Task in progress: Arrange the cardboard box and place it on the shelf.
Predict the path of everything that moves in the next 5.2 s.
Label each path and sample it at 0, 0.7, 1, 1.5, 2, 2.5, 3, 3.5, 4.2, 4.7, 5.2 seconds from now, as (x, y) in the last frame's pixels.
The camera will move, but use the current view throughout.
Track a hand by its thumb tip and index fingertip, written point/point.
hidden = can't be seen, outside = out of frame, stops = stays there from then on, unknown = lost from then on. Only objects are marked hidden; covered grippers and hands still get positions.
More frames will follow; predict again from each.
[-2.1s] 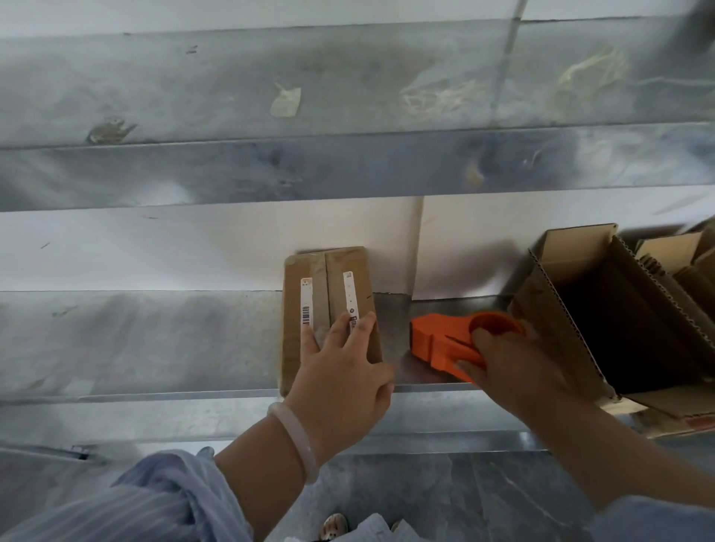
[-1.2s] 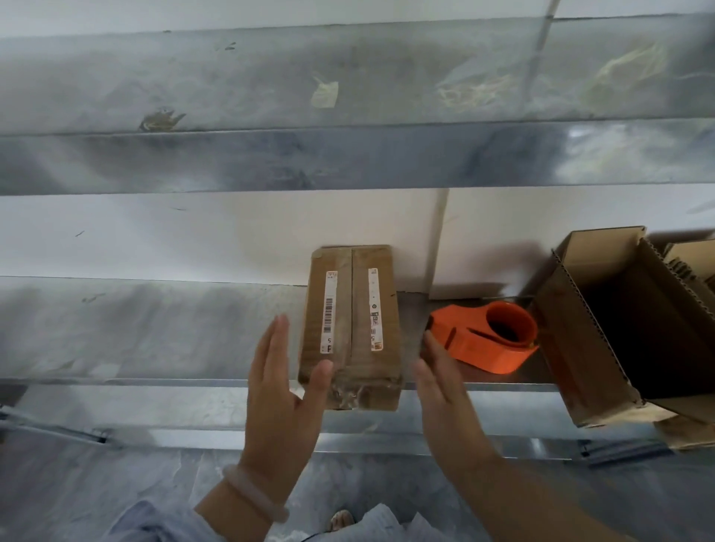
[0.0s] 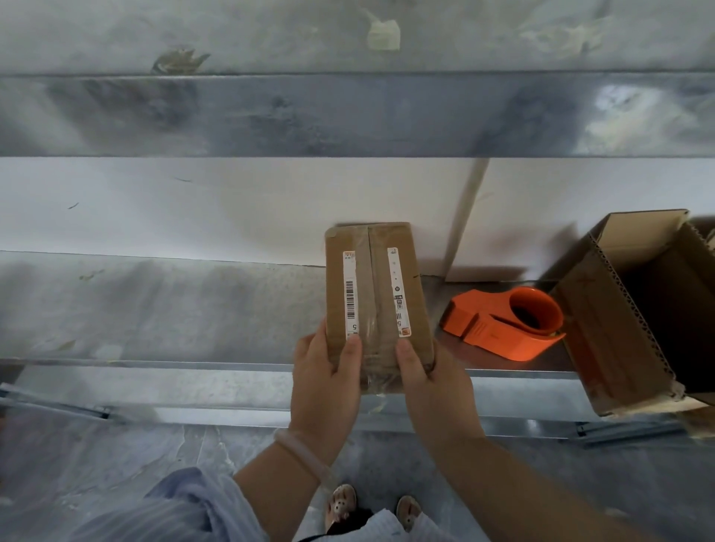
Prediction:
taped cardboard box with barcode strips: (378, 304) (375, 308) (373, 308) (376, 307) (396, 331) (363, 324) (352, 327) (348, 325) (353, 322) stops
left hand: (352, 332)/(350, 313) (368, 371)/(370, 360) (349, 373)/(362, 357) (354, 365)/(347, 306) (344, 371)/(344, 340) (279, 296)/(283, 268) (284, 294)/(286, 268) (297, 281)/(287, 250) (334, 319)/(330, 292) (309, 309)/(275, 260) (283, 285)/(300, 289)
right hand: (402, 337)/(392, 336) (397, 377)/(385, 350) (417, 372)/(393, 343) (414, 363)/(413, 302) (461, 353)/(441, 332) (430, 288)/(448, 262) (413, 285)/(406, 269) (373, 297)/(396, 249) (375, 313)/(388, 294) (390, 306)/(426, 252) (412, 291)/(433, 262)

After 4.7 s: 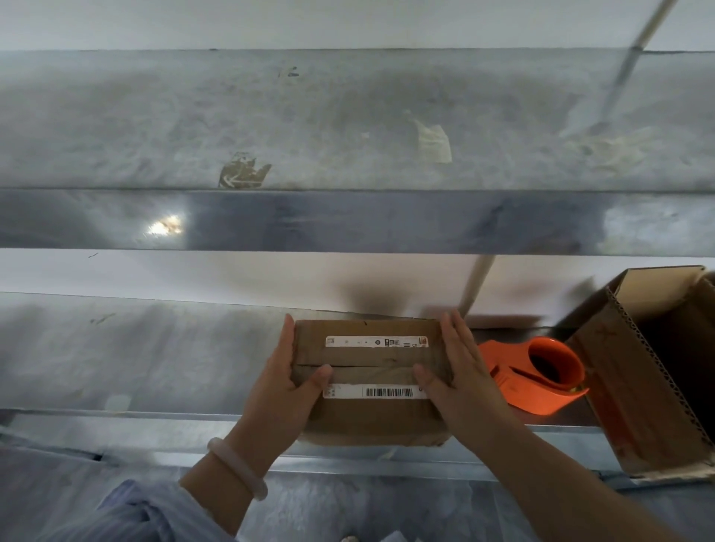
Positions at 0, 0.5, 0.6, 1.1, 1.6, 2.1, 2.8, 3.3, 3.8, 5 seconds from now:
taped cardboard box with barcode strips: (373, 380) (374, 378) (375, 379) (382, 386) (394, 391) (353, 415) outside outside outside outside
left hand: (328, 364)/(293, 312) (302, 338)/(318, 341) (300, 339)/(319, 345) (298, 338)/(315, 328) (306, 386)/(290, 329) (271, 402)/(254, 361) outside outside outside outside
right hand: (411, 362)/(445, 305) (432, 344)/(451, 312) (437, 341)/(453, 313) (437, 348)/(436, 336) (452, 341)/(460, 323) (405, 369)/(414, 315) (131, 448)/(136, 357) outside outside outside

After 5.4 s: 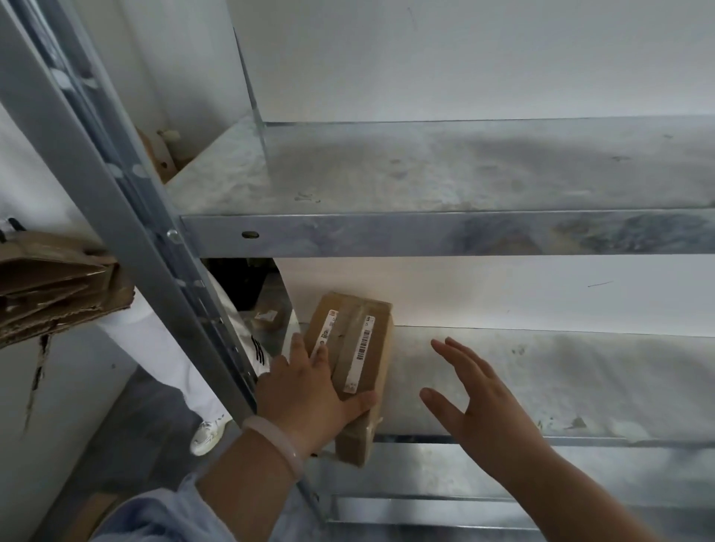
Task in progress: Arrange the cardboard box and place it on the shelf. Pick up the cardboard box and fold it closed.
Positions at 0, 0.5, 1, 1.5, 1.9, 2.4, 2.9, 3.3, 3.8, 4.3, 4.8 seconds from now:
taped cardboard box with barcode strips: (349, 369) (328, 359) (351, 361) hidden hidden hidden hidden hidden hidden hidden hidden
left hand: (375, 392)/(325, 337) (378, 401)/(350, 336) (576, 382)/(565, 334) outside outside outside outside outside outside outside outside
right hand: (425, 391)/(431, 335) (429, 395)/(437, 337) (611, 413)/(628, 355) outside outside outside outside outside outside outside outside

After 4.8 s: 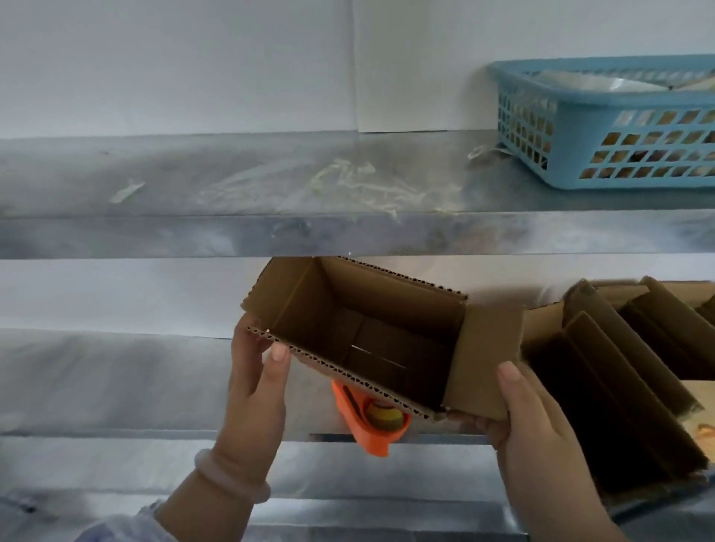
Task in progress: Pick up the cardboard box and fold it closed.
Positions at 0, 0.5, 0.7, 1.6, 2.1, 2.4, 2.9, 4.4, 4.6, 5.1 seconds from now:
cardboard box with red print: (374, 341) (260, 358) (247, 363) (279, 383) (294, 372) (300, 377) (298, 384) (308, 385) (311, 386) (315, 388)
left hand: (283, 338)/(274, 293) (124, 376)/(123, 334) (124, 382)/(124, 345) (128, 361)/(142, 334) (144, 368)/(154, 334) (168, 394)/(185, 346) (165, 380)/(190, 359) (181, 347)/(198, 341) (179, 365)/(200, 343) (192, 353)/(201, 328)
right hand: (485, 351)/(474, 342) (310, 334)/(292, 337) (265, 348)/(255, 338) (261, 341)/(270, 319) (258, 335)/(275, 281) (280, 320)/(295, 289) (235, 396)/(257, 341) (229, 372)/(265, 335) (238, 378)/(269, 336) (244, 385)/(273, 338)

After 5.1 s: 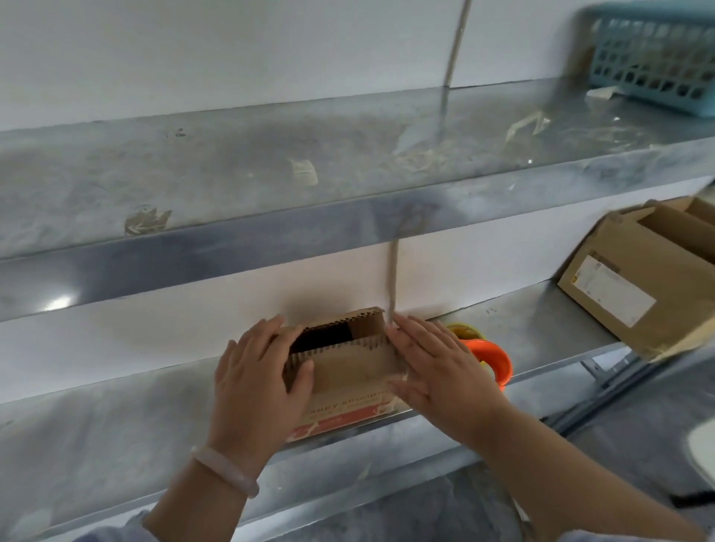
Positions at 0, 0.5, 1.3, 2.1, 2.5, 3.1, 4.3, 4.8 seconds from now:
open cardboard box with shipping label: hidden (555, 508) (555, 508) (556, 514) (588, 528) outside (605, 314) (604, 302)
left hand: (306, 360)/(297, 332) (576, 502)/(591, 461) (576, 519)/(578, 500) (537, 503)/(529, 474) outside/(575, 485) outside/(694, 428) (625, 338)/(619, 301) (548, 391)/(536, 358)
right hand: (386, 376)/(387, 323) outside/(700, 488) outside outside/(587, 538) outside/(623, 533) outside (635, 364)/(702, 335) (581, 392)/(597, 395)

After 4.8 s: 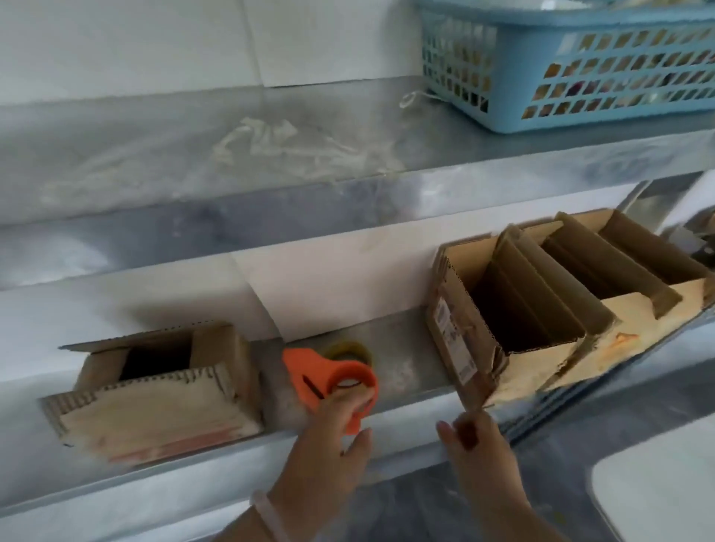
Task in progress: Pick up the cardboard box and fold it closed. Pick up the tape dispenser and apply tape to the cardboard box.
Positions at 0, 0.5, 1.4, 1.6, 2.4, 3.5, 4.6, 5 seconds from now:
orange tape dispenser: (328, 383) (331, 387) (323, 372) (322, 373) (313, 376) (337, 357) (342, 352) (340, 341)
yellowish tape roll: (346, 360) (346, 360) (345, 372) (343, 377) (336, 385) (344, 344) (335, 369) (324, 378)
left hand: (376, 429)/(377, 390) (341, 403)/(312, 382) (331, 376)/(302, 357) (326, 383)/(299, 354) (320, 378)/(299, 364) (330, 350)/(348, 342) (300, 349)/(339, 343) (328, 341)/(328, 331)
right hand: (438, 424)/(453, 427) (364, 356)/(370, 350) (350, 346)/(356, 362) (349, 339)/(353, 359) (338, 358)/(340, 349) (334, 396)/(330, 346) (343, 396)/(327, 371) (325, 416)/(323, 351)

